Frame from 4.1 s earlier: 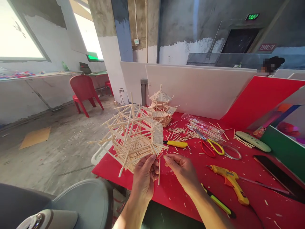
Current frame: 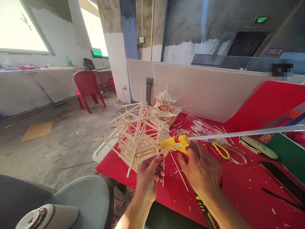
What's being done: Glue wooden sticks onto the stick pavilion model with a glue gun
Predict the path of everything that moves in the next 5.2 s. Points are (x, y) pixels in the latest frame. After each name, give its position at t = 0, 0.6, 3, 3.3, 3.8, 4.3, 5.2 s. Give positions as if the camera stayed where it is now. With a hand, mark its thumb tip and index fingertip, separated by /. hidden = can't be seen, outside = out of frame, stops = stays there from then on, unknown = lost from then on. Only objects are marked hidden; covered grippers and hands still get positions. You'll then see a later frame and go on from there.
yellow hot glue gun: (179, 144) (184, 151) (239, 177) (241, 178) stops
left hand: (163, 155)/(161, 160) (163, 157)/(161, 163) (166, 154)/(163, 159) (164, 155)/(163, 160) (164, 169)/(162, 169) (169, 174)/(169, 175) (179, 162)/(178, 162)
right hand: (184, 150)/(184, 145) (190, 156)/(190, 151) (240, 179)/(248, 183) (203, 167)/(199, 168) (206, 168)/(204, 168) (200, 177)/(196, 178) (198, 160)/(196, 161)

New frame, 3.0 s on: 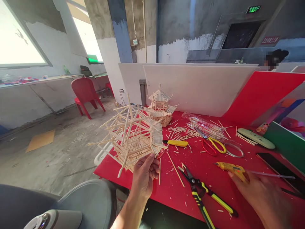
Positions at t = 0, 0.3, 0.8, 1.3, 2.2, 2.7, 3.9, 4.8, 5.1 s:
left hand: (157, 154)/(155, 159) (155, 154)/(156, 159) (157, 168)/(156, 168) (164, 172)/(164, 174) (173, 160)/(172, 160) (180, 147)/(179, 148) unknown
right hand: (235, 172)/(243, 175) (194, 163)/(192, 165) (199, 164)/(199, 165) (194, 173)/(191, 175) (194, 157)/(192, 158) (188, 143)/(187, 145) (175, 132)/(175, 130) (172, 125)/(172, 122) (173, 125)/(173, 122)

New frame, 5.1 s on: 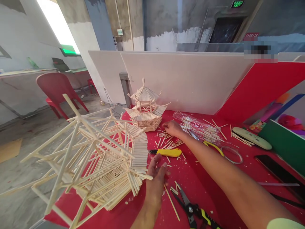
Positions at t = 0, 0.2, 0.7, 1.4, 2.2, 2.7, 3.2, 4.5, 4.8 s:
yellow hot glue gun: (240, 184) (240, 184) (240, 184) (240, 184) (240, 184) (242, 188) (250, 197) stops
black and yellow snips: (194, 213) (194, 213) (194, 213) (194, 213) (194, 213) (194, 213) (194, 213) outside outside
short wooden stick: hidden hidden hidden hidden (174, 222) (166, 222) (158, 220) (163, 224) (160, 225)
left hand: (167, 163)/(160, 155) (166, 162)/(160, 156) (165, 162)/(161, 157) (167, 164)/(166, 163) outside/(175, 224) outside/(159, 218) (159, 224)/(154, 214) outside/(161, 219) outside/(162, 223)

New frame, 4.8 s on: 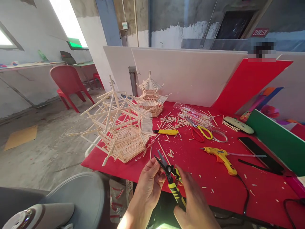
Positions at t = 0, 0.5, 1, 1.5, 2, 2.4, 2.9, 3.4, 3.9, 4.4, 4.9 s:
black and yellow snips: (173, 177) (172, 175) (172, 176) (173, 175) (173, 175) (174, 174) (172, 172) (172, 171) (173, 171) (184, 159) (184, 159)
red and yellow handled scissors: (198, 129) (198, 129) (198, 129) (198, 129) (198, 129) (198, 129) (198, 129) (198, 129) (198, 129) (198, 129) (203, 122)
short wooden stick: (158, 160) (159, 160) (160, 160) (160, 160) (160, 157) (161, 157) (160, 157) (161, 156) (161, 157) (165, 150) (161, 151)
left hand: (161, 162)/(160, 162) (161, 162)/(160, 163) (163, 162)/(160, 163) (164, 160)/(160, 164) (166, 159)/(164, 162) (166, 156)/(164, 162) (166, 155)/(162, 162) (167, 155)/(162, 161) (166, 154)/(161, 163) (167, 150)/(164, 152) (162, 150)/(160, 152)
right hand: (181, 208)/(177, 168) (181, 203)/(177, 166) (182, 205)/(176, 168) (182, 204)/(176, 167) (181, 204)/(174, 166) (182, 200)/(175, 165) (181, 197)/(176, 162) (182, 197)/(176, 161) (183, 197)/(177, 162) (192, 146)/(194, 139) (198, 125)/(203, 122)

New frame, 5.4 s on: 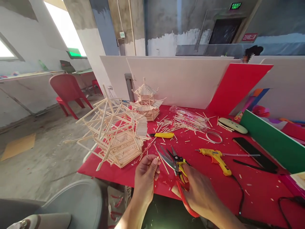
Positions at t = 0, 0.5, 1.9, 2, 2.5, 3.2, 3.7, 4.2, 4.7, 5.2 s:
red and yellow handled scissors: (179, 172) (170, 186) (167, 183) (167, 184) (170, 182) (163, 186) (163, 182) (172, 156) (164, 154) (164, 154)
short wooden stick: (158, 158) (153, 169) (149, 169) (149, 169) hidden hidden hidden (155, 162) (148, 156) (145, 154)
left hand: (159, 159)/(157, 160) (157, 168)/(158, 168) (154, 168)/(152, 175) (154, 168)/(152, 178) (159, 170)/(152, 179) (156, 159)/(156, 164) (155, 158)/(156, 162) (155, 163)/(152, 161) (148, 158)/(146, 158) (144, 155)/(144, 157)
right hand: (177, 185)/(180, 176) (167, 198)/(167, 186) (171, 203)/(167, 183) (172, 203)/(167, 182) (178, 198)/(173, 183) (160, 198)/(160, 194) (160, 191)/(160, 193) (171, 159)/(177, 161) (154, 159)/(150, 157) (151, 157)/(146, 153)

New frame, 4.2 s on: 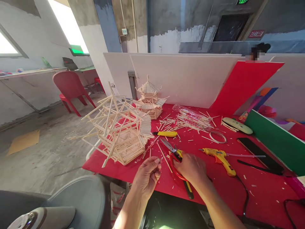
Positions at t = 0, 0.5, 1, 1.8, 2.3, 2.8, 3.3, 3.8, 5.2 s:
red and yellow handled scissors: (175, 155) (169, 152) (169, 152) (169, 152) (169, 152) (169, 152) (169, 152) (175, 154) (170, 177)
short wooden stick: (160, 160) (152, 154) (150, 152) (145, 147) (145, 146) (145, 146) (155, 157) (158, 158) (153, 161)
left hand: (160, 160)/(156, 158) (153, 156)/(151, 155) (148, 153)/(149, 154) (143, 149)/(145, 149) (142, 146)/(143, 148) (144, 147)/(144, 149) (154, 156)/(152, 157) (157, 160)/(154, 158) (159, 160)/(156, 164)
right hand: (174, 157)/(181, 159) (159, 156)/(154, 154) (155, 155)/(150, 151) (149, 147)/(148, 147) (148, 146)/(148, 147) (150, 147)/(149, 149) (166, 163)/(164, 156) (179, 162)/(177, 148) (176, 188)/(168, 167)

